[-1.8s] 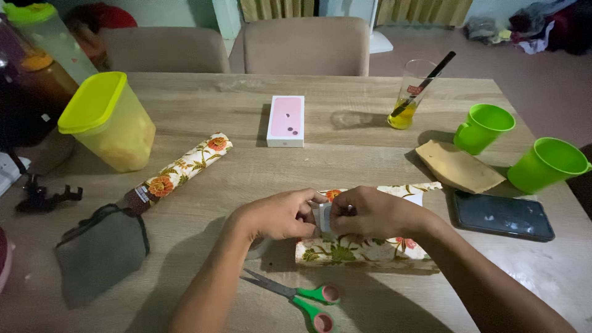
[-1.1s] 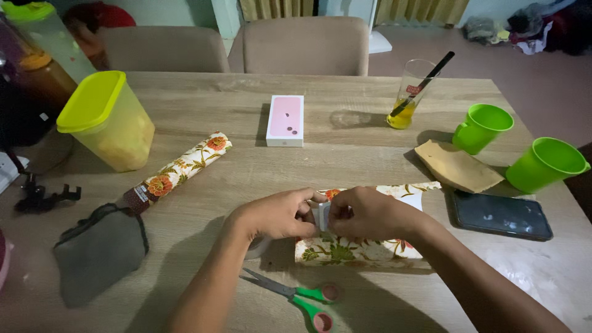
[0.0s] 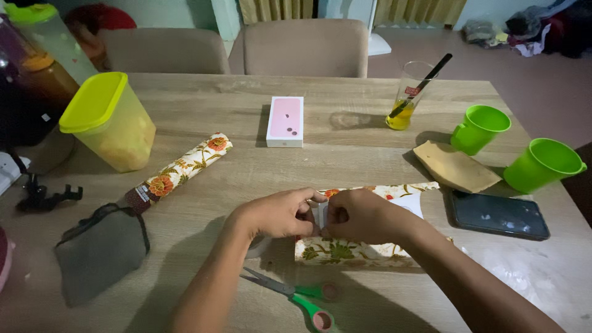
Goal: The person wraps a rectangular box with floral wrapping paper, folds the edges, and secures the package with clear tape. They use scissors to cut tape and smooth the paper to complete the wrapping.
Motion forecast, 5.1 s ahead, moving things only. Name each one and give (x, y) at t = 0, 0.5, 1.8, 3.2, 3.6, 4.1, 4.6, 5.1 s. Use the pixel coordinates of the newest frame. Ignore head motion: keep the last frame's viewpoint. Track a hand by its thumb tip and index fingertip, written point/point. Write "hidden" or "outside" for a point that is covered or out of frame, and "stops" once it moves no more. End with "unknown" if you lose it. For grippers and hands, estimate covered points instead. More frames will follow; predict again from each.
right hand: (329, 233)/(338, 224) (328, 233)/(331, 215) (348, 265)/(332, 236) (344, 239)/(346, 222) (345, 234)/(345, 220) (344, 237)/(341, 221) (344, 230)/(344, 222) (339, 236)/(345, 221)

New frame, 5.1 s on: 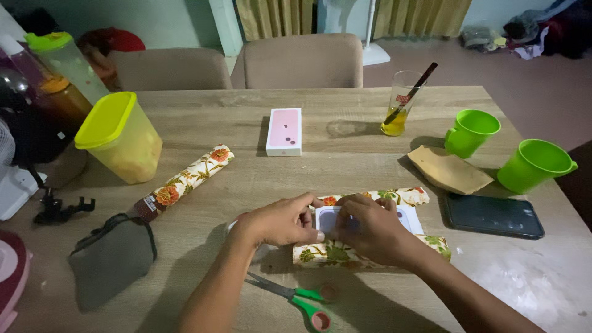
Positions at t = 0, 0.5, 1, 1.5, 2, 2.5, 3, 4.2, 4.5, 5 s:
left hand: (321, 239)/(318, 211) (321, 240)/(321, 209) (322, 237)/(321, 208) (328, 241)/(320, 203) (327, 237)/(319, 208) (323, 235)/(316, 210) (324, 233)/(319, 209) (331, 239)/(316, 212) (328, 233)/(316, 212) (325, 224)/(319, 208)
right hand: (336, 239)/(342, 225) (335, 235)/(343, 223) (335, 232)/(339, 210) (334, 233)/(338, 206) (336, 233)/(335, 202) (338, 225)/(338, 199) (329, 242)/(334, 205) (334, 230)/(331, 209) (335, 228)/(330, 206) (340, 222)/(334, 209)

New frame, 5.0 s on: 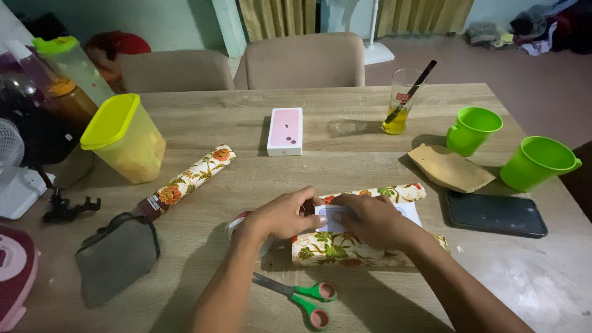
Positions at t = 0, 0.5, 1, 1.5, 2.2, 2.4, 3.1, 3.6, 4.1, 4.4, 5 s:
lavender phone box: (361, 219) (363, 218) (362, 218) (362, 221) (368, 225) (368, 224) (376, 226) stops
left hand: (326, 223)/(320, 207) (324, 215)/(320, 206) (331, 236)/(320, 207) (320, 229)/(318, 210) (328, 224)/(321, 208) (342, 232)/(320, 202) (347, 232)/(319, 206) (343, 227)/(319, 211) (341, 223)/(320, 210) (340, 219)/(322, 209) (334, 201)/(324, 195)
right hand: (341, 221)/(335, 208) (329, 224)/(336, 212) (330, 220)/(332, 208) (340, 232)/(341, 209) (361, 211)/(348, 203) (381, 214)/(369, 205) (384, 232)/(395, 209) (386, 224)/(389, 211) (389, 221)/(392, 207) (391, 216)/(392, 212) (393, 208)/(389, 205)

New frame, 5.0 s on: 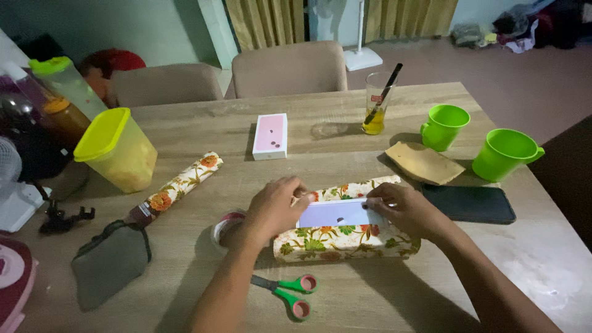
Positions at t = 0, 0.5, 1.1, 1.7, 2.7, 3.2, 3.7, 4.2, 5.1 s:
left hand: (312, 197)/(304, 192) (292, 198)/(306, 184) (286, 210)/(290, 175) (328, 210)/(316, 181) (328, 225)/(323, 201) (304, 215)/(309, 204) (326, 254)/(314, 211) (333, 254)/(325, 222) (334, 251)/(323, 227)
right hand: (369, 201)/(367, 199) (388, 198)/(384, 171) (375, 183)/(379, 178) (378, 195)/(382, 191) (363, 225)/(354, 202) (364, 227)/(354, 206) (367, 233)/(356, 210) (368, 234)/(358, 216) (357, 253)/(344, 225)

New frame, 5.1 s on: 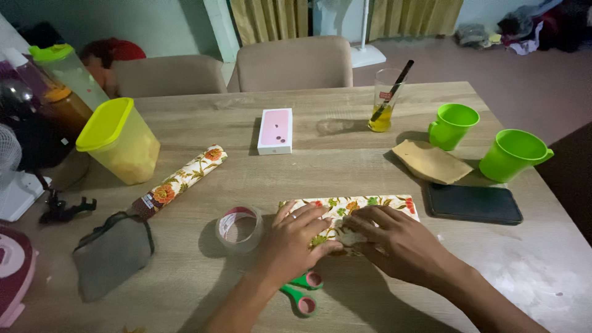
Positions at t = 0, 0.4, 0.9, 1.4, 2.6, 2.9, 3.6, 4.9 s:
left hand: (341, 247)/(329, 224) (290, 211)/(269, 195) (282, 215)/(268, 199) (330, 238)/(325, 218) (340, 246)/(335, 231) (339, 253)/(341, 233) (348, 248)/(340, 235) (353, 248)/(340, 230)
right hand: (363, 250)/(351, 222) (359, 250)/(347, 228) (348, 251)/(330, 220) (348, 251)/(333, 224) (363, 262)/(361, 225) (361, 252)/(362, 224) (364, 255)/(365, 216) (383, 242)/(387, 205)

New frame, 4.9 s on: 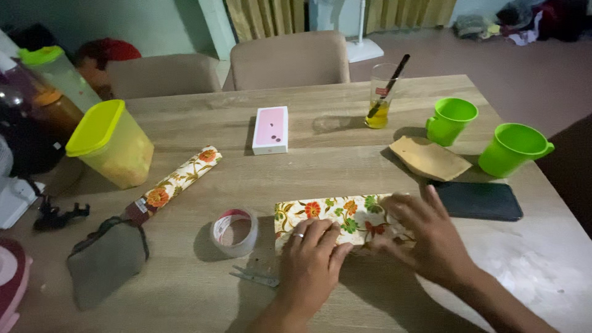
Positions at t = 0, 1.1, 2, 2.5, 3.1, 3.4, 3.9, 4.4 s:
left hand: (351, 249)/(337, 231) (351, 250)/(360, 216) (378, 253)/(370, 222) (377, 248)/(368, 220) (381, 239)/(361, 223) (379, 234)/(355, 207) (376, 232)/(357, 198) (376, 228)/(358, 196)
right hand: (381, 243)/(385, 204) (420, 219)/(411, 222) (426, 218)/(413, 219) (397, 219)/(394, 222) (394, 213)/(394, 228) (397, 232)/(388, 230) (391, 233)/(390, 235) (395, 219)/(392, 229)

